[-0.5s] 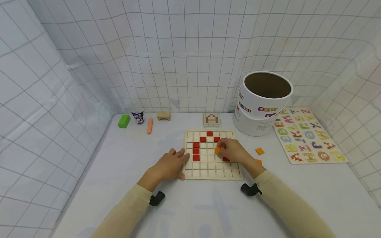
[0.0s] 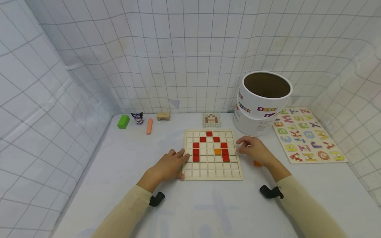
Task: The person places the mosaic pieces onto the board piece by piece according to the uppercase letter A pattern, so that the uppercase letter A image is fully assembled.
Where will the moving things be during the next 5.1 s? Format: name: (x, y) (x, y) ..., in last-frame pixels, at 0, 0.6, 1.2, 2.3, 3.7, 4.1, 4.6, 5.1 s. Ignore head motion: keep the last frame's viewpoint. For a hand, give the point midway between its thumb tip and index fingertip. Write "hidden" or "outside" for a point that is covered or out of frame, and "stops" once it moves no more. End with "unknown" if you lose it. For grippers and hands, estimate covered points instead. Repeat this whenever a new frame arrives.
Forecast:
orange square mosaic tile: (259, 151) (259, 151) (259, 150) (216, 145) (211, 152) stops
orange square mosaic tile: (257, 163) (257, 163) (257, 163) (257, 163) (257, 163) (258, 163) (255, 160) (239, 152)
right hand: (230, 147) (254, 150) (252, 151) (211, 145) (248, 157) (250, 163) (246, 160) (231, 152)

